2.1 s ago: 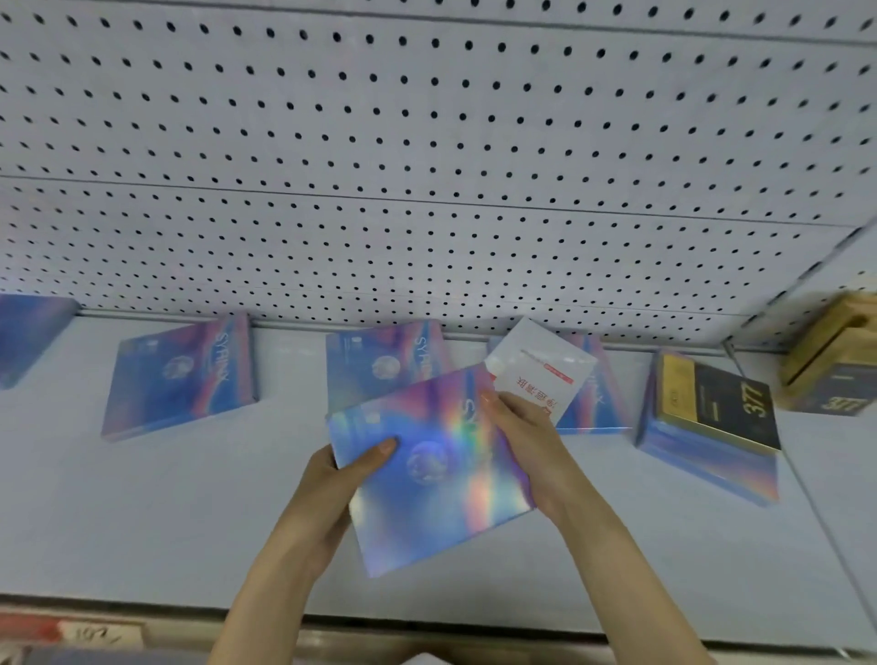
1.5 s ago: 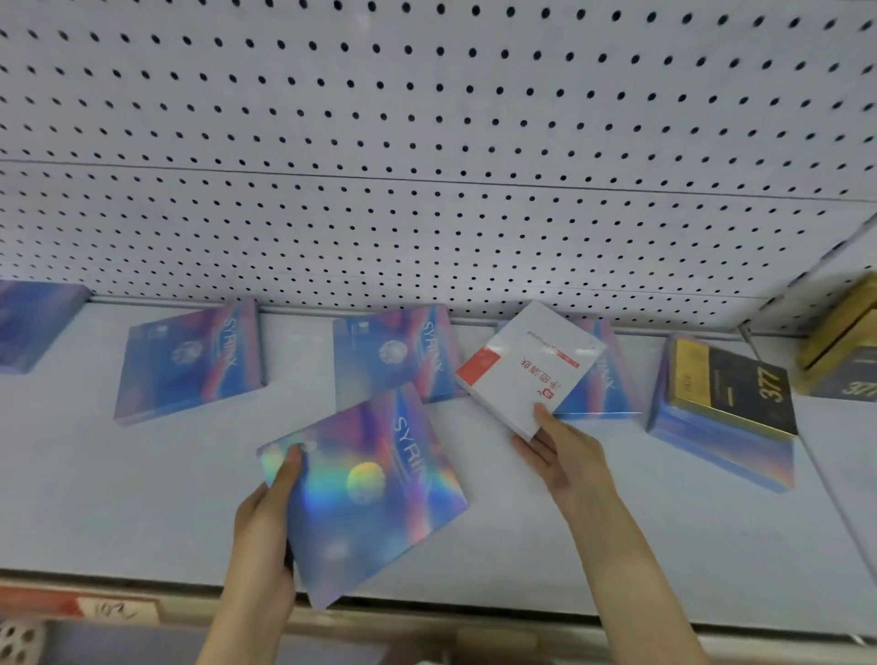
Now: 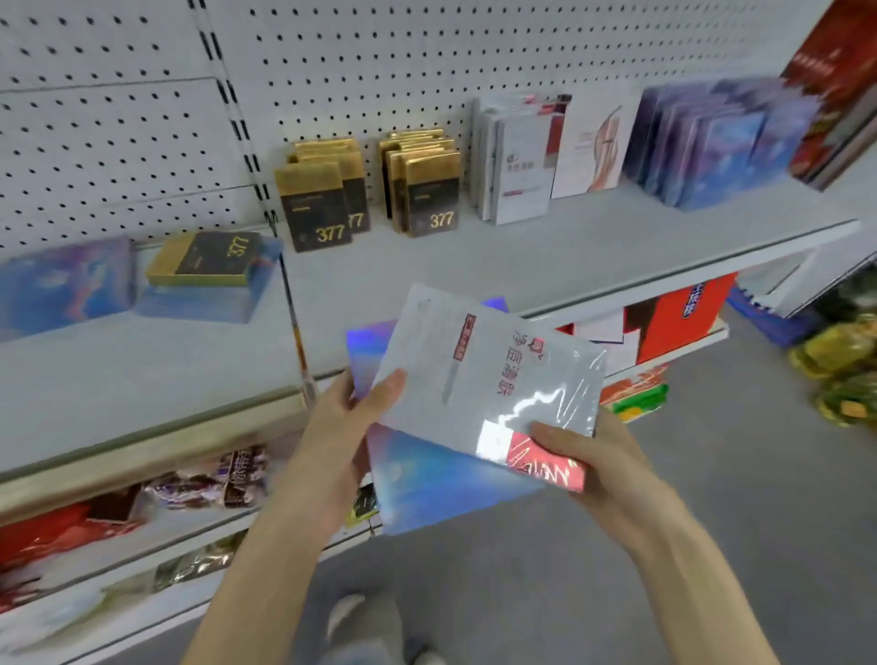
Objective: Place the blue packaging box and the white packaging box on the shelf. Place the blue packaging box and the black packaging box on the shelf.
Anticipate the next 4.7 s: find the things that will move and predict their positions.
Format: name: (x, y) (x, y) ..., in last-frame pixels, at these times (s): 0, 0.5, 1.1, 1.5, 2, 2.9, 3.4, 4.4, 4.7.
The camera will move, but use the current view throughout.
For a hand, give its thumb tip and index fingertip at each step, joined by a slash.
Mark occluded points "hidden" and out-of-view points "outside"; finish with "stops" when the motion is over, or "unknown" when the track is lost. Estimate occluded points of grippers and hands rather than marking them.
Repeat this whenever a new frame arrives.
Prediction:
iridescent blue SYRINX box: (432, 446) (547, 303) (518, 251) (490, 240) (483, 244) (613, 230) (751, 200) (781, 158) (781, 157)
white box with red corner: (486, 387) (567, 261) (573, 167) (525, 180) (505, 182) (494, 189) stops
left hand: (417, 383)/(409, 363) (541, 258)/(516, 256) (484, 229)/(484, 239) (457, 225)/(461, 229) (457, 226)/(445, 234) (598, 219)/(593, 215) (733, 219)/(737, 204) (789, 173)/(791, 150) (800, 180)/(791, 159)
right hand: (528, 434)/(521, 381) (614, 275)/(616, 279) (603, 156)/(613, 139) (546, 156)/(554, 131) (531, 154)/(539, 127) (651, 237)/(646, 232) (781, 212)/(788, 201) (790, 175)/(794, 167) (805, 174)/(811, 166)

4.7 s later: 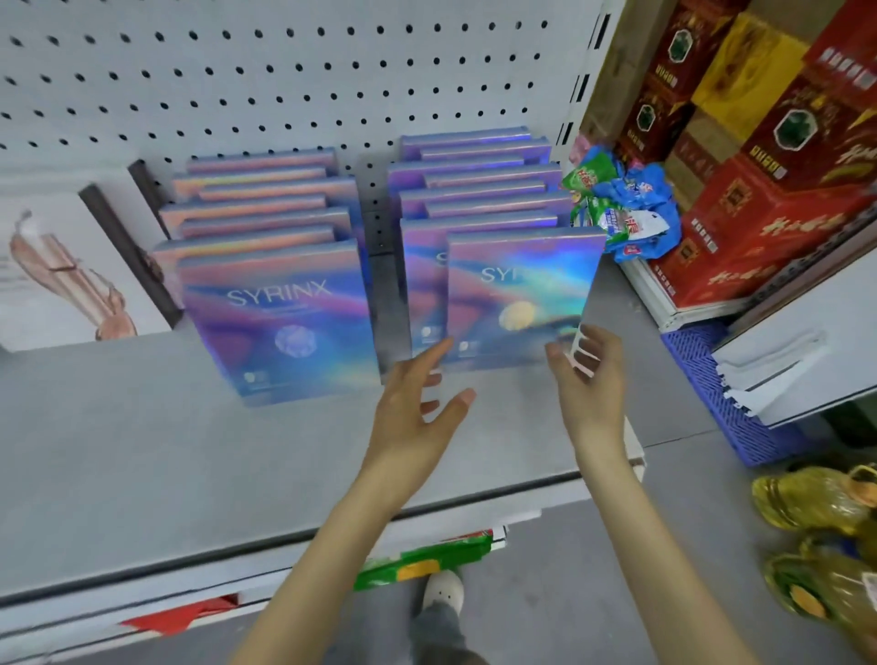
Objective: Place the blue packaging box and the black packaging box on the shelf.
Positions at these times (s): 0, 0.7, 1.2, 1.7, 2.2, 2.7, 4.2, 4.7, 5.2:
left hand: (465, 388)/(453, 339) outside outside unknown
right hand: (550, 346)/(577, 327) outside outside outside outside outside outside outside outside

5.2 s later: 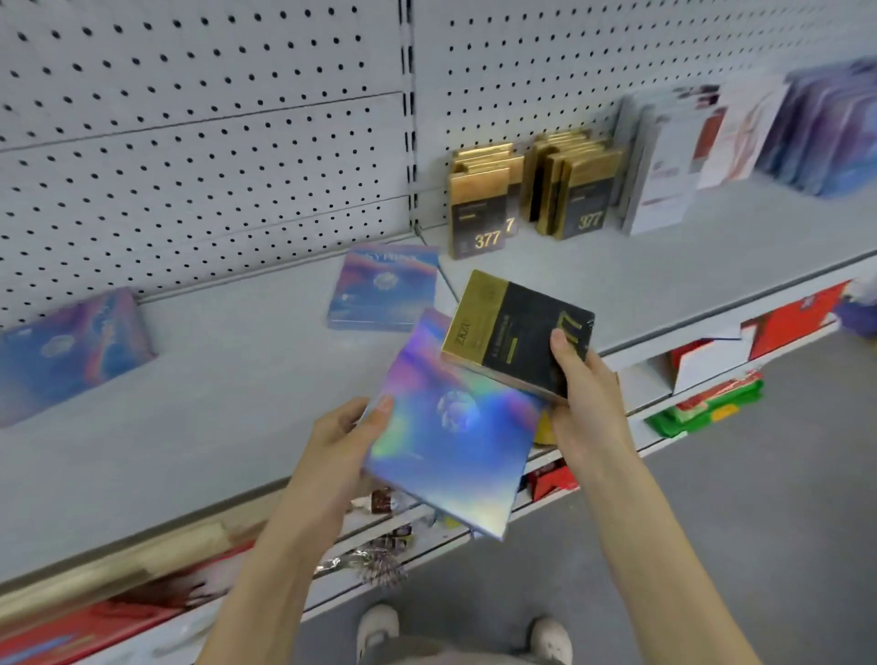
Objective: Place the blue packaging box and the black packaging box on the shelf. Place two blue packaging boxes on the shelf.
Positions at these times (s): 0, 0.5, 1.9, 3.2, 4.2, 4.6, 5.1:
iridescent blue SYRINX box: (452, 418) (648, 356) (461, 295) (849, 187) outside stops
black and gold 377 box: (519, 336) (753, 387) (496, 216) hidden hidden hidden (500, 214)
left hand: (390, 406)/(408, 416) (614, 369)/(619, 378) (426, 327)/(441, 331) (804, 222)/(818, 211) (875, 171)/(856, 175) outside/(858, 185) (873, 294)/(839, 284)
right hand: (552, 334)/(544, 332) (763, 368)/(735, 336) (505, 239)/(508, 225) (866, 214)/(867, 189) outside outside outside

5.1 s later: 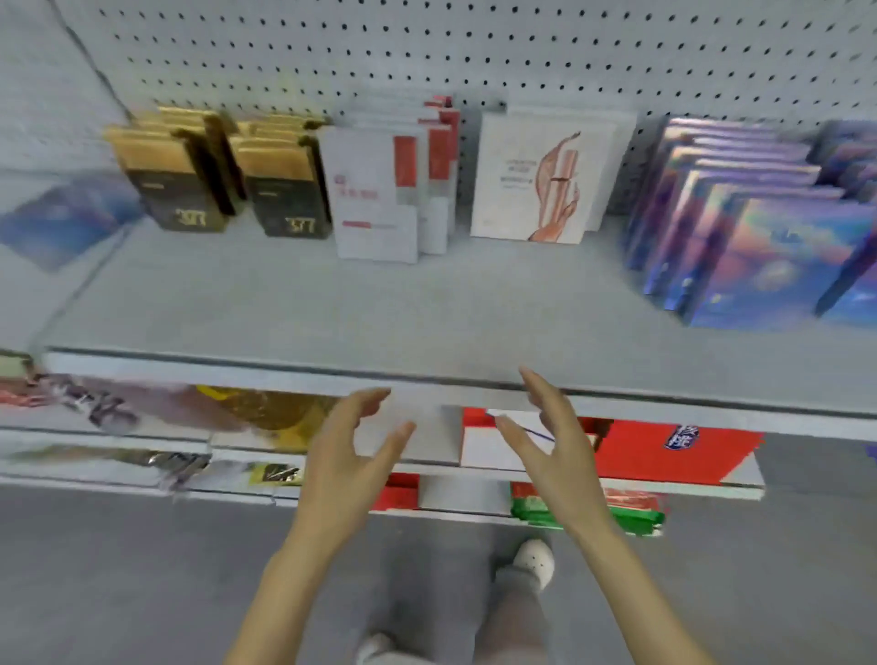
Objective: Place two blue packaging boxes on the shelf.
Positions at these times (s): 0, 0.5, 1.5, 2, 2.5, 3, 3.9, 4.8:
iridescent blue SYRINX box: (68, 219) (68, 219) (45, 231) outside outside outside outside outside
left hand: (412, 422)/(397, 393) outside outside outside outside outside outside outside
right hand: (496, 418)/(519, 366) (53, 471)/(72, 407) (68, 239)/(116, 204) outside outside outside outside outside

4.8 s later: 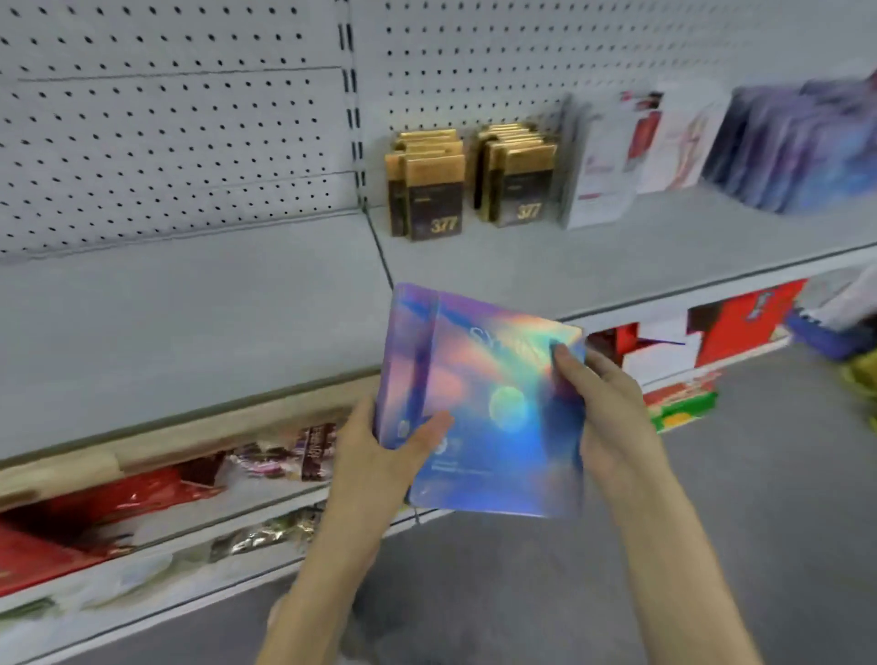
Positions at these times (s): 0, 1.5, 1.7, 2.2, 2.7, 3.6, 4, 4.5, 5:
iridescent blue SYRINX box: (411, 363) outside outside (854, 187) (856, 186) (827, 176) (824, 174) (824, 174) hidden
iridescent blue SYRINX box: (502, 409) outside outside (876, 175) (857, 173) outside outside outside hidden
left hand: (444, 417)/(420, 406) (850, 185)/(835, 197) (855, 188)/(841, 201) (845, 199)/(811, 223) (849, 199)/(814, 223) (792, 204)/(792, 196) (792, 206)/(770, 194) (775, 263)/(756, 251) (658, 479)/(612, 463)
right hand: (552, 350)/(543, 352) outside outside outside outside (819, 201)/(828, 180) (834, 202)/(848, 192) (814, 259)/(805, 221) (678, 429)/(632, 371)

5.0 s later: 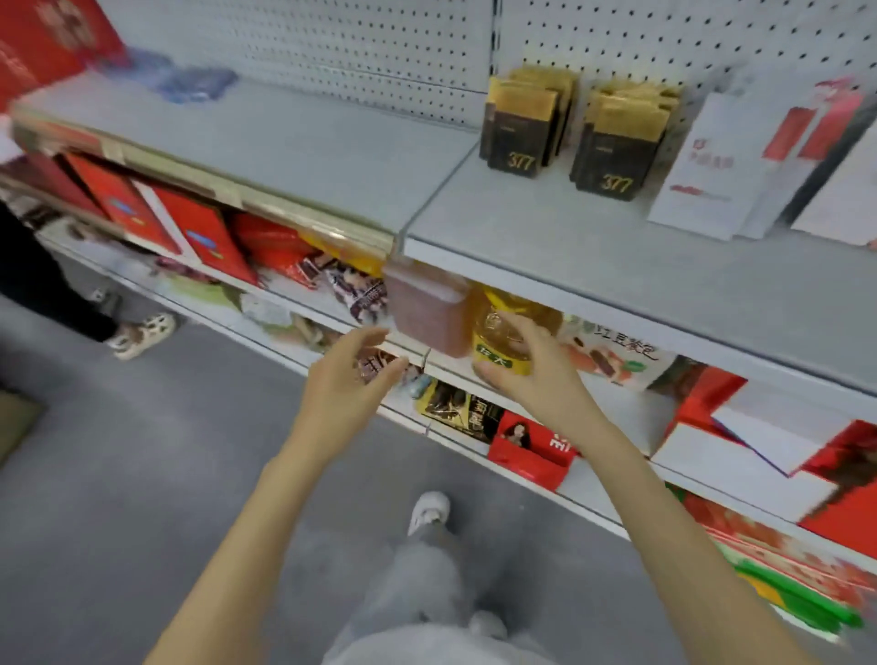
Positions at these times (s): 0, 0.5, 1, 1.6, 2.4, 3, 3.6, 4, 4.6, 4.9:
iridescent blue SYRINX box: (195, 84) (195, 84) (195, 84) (195, 84) (175, 71) (190, 80) (178, 71) (166, 91) (137, 94) (117, 108)
iridescent blue SYRINX box: (133, 66) (133, 66) (133, 66) (133, 66) (133, 66) (135, 65) (118, 92) (116, 100) (105, 94) (102, 92)
left hand: (405, 359)/(394, 332) (143, 235)/(126, 218) (102, 151)/(96, 141) (132, 94)/(125, 88) (119, 67)/(130, 67) (125, 65)/(108, 57) (92, 83)/(108, 66) (89, 88)/(96, 82) (85, 85)/(89, 77) (71, 79)/(89, 80)
right hand: (475, 363)/(494, 309) (222, 202)/(240, 181) (188, 121)/(200, 121) (207, 79)/(228, 82) (165, 80)/(184, 77) (179, 89)/(201, 91) (176, 71)/(192, 74) (173, 82)/(179, 83) (140, 83)/(155, 88) (121, 108)/(126, 108)

